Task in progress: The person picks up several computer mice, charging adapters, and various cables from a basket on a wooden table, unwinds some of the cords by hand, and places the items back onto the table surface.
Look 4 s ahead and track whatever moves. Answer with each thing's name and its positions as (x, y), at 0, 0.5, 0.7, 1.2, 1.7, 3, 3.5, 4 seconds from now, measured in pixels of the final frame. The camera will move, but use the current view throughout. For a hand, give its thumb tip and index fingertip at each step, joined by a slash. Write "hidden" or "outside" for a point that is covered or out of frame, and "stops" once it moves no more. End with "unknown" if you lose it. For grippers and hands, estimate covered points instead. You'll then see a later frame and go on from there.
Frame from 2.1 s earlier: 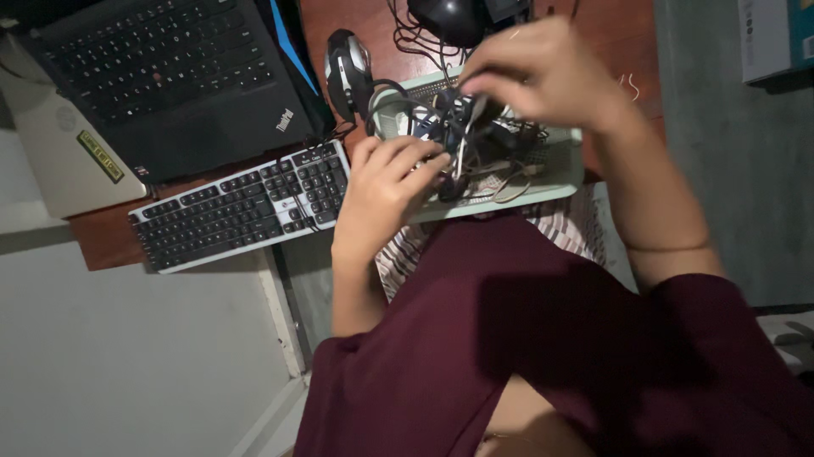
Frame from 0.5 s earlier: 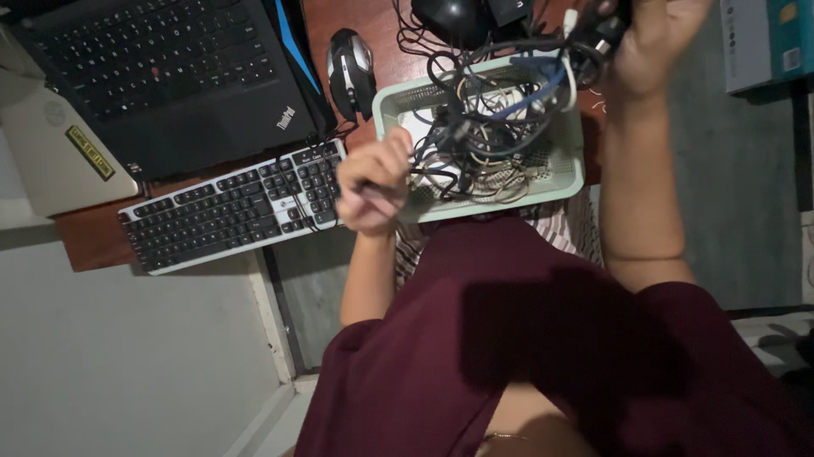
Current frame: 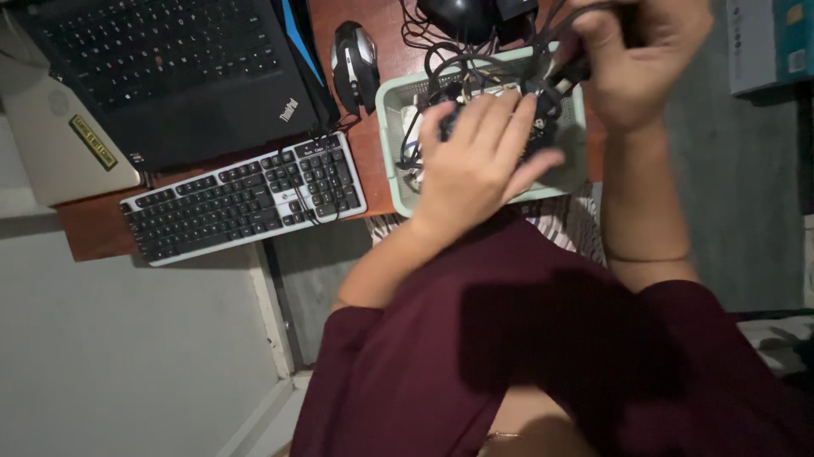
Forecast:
tangled bundle of cables: (483, 114) (498, 129) (499, 135) (492, 131) (490, 132) (490, 129) (487, 134) (479, 129)
black power cord with plug: (570, 63) (568, 94) (562, 79) (510, 61) (536, 56) hidden hidden (479, 35)
blue USB cable: (539, 117) (546, 135) (545, 134) (543, 130) (541, 127) hidden (503, 194) (512, 197)
left hand: (555, 163)/(514, 108) (525, 149)/(511, 113) (502, 131)/(494, 113) (474, 103)/(466, 90) (446, 127)/(437, 112) (484, 200)/(476, 186) (483, 122)/(456, 91) (457, 24)/(467, 46)
right hand: (588, 11)/(588, 11) (532, 31)/(515, 31) (495, 94)/(478, 86) (499, 111)/(518, 78) (602, 1)/outside unknown

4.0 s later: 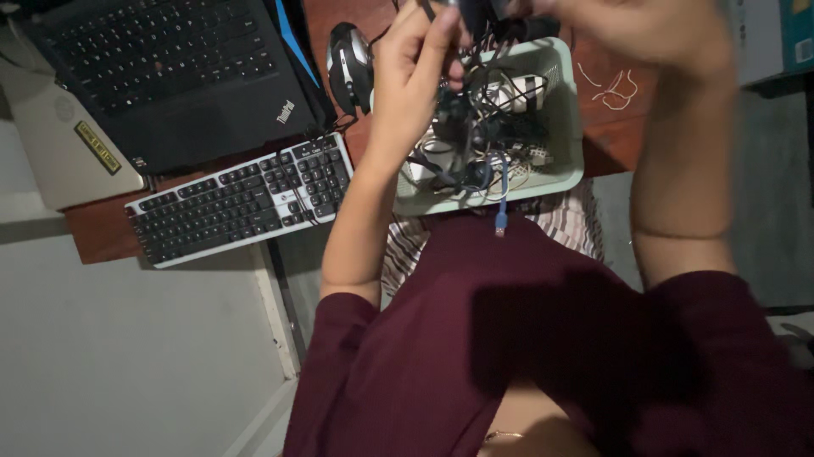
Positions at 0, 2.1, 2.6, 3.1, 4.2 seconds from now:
tangled bundle of cables: (473, 127) (490, 130) (484, 127) (489, 122) (476, 135)
black power cord with plug: (471, 32) (435, 63) (419, 64) (439, 31) (347, 77)
left hand: (448, 21)/(460, 43) (532, 70)/(527, 32) (468, 65)/(467, 68) (450, 32)/(461, 36) (255, 68)/(299, 55)

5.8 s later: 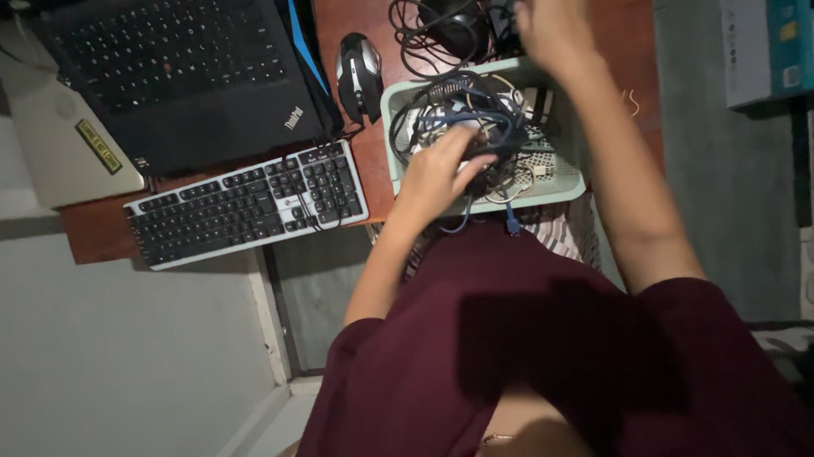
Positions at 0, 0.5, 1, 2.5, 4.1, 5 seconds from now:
tangled bundle of cables: (473, 133) (476, 137) (482, 133) (496, 157) (508, 150) (521, 153)
black power cord with plug: (452, 86) (443, 109) (461, 95) (505, 112) (606, 70) (601, 47)
blue USB cable: (483, 121) (477, 199) (477, 199) (477, 199) (524, 147) (511, 131)
left hand: (491, 160)/(475, 129) (431, 133)/(429, 127) (444, 110)/(447, 101) (505, 153)/(514, 137) (467, 154)/(480, 122) (494, 162)/(488, 88)

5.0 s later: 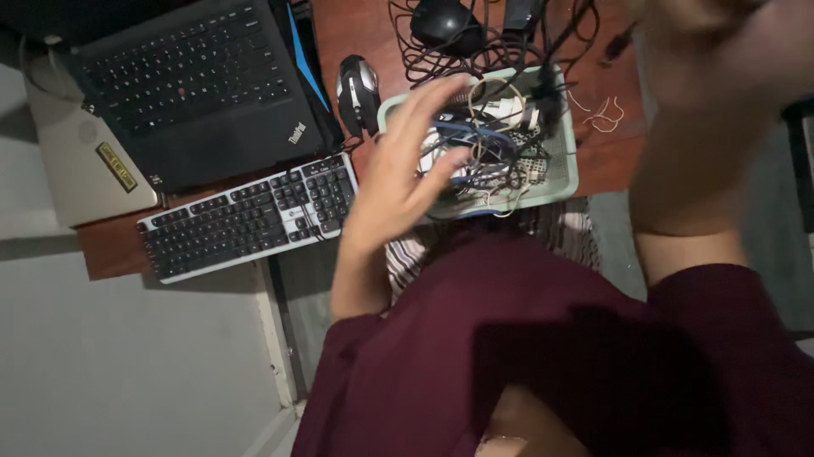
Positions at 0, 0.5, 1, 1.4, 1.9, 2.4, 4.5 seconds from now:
tangled bundle of cables: (493, 142) (497, 146) (481, 149) (481, 149) (481, 149) (470, 137) (474, 151)
black power cord with plug: (560, 44) (522, 60) (491, 70) (453, 40) (460, 71) (441, 68) (424, 114)
left hand: (471, 154)/(461, 84) (478, 109)/(456, 84) (457, 63)/(456, 45) (413, 1)/outside (444, 127)/(416, 76) (406, 127)/(407, 101) (423, 139)/(416, 109)
right hand: outside/(733, 15) outside/(588, 39) (552, 95)/(534, 95) (508, 69)/(482, 73) unknown

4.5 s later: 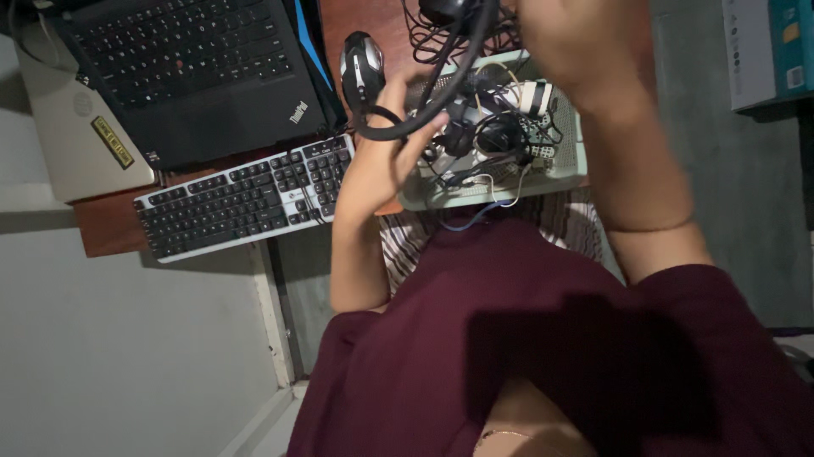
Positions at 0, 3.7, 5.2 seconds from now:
tangled bundle of cables: (493, 133) (504, 133) (519, 131)
blue USB cable: hidden (468, 108) (575, 49)
left hand: (438, 120)/(433, 89) (430, 115)/(428, 106) (476, 149)/(482, 135)
right hand: outside/(532, 15) (512, 41)/(490, 33) (604, 34)/(581, 37)

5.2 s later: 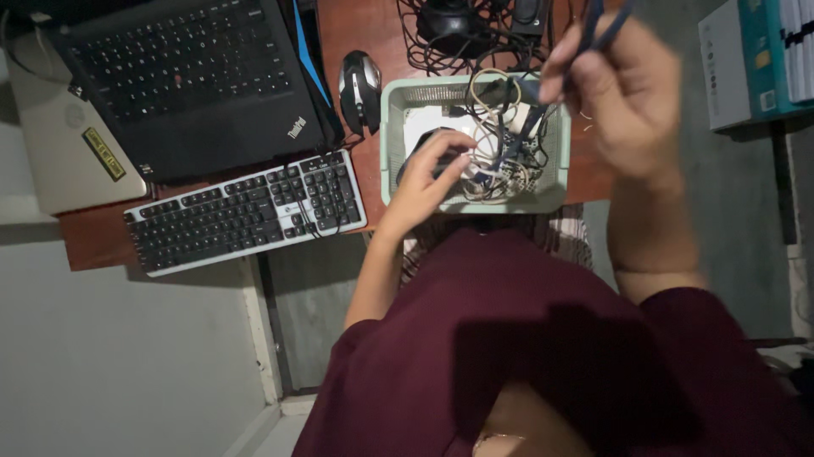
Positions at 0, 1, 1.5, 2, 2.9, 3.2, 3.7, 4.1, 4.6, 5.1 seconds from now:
tangled bundle of cables: (506, 146) (499, 145) (499, 145) (499, 145) (505, 112) (502, 131) (507, 114) (504, 128) (487, 156) (495, 124)
blue USB cable: (560, 70) hidden hidden hidden (506, 48) stops
black wired mouse with grey stripes: (430, 150) (437, 147) (430, 148) (433, 149) (433, 148) (435, 145) (439, 141) (469, 188) (392, 169) (425, 159)
left hand: (466, 162)/(471, 149) (453, 173)/(457, 167) (451, 172)/(452, 167) (424, 150)/(433, 147) (437, 141)/(446, 136) (457, 151)/(462, 141) (409, 115)/(420, 112) (457, 143)/(468, 154) (317, 114)/(342, 125) (397, 118)/(405, 110)

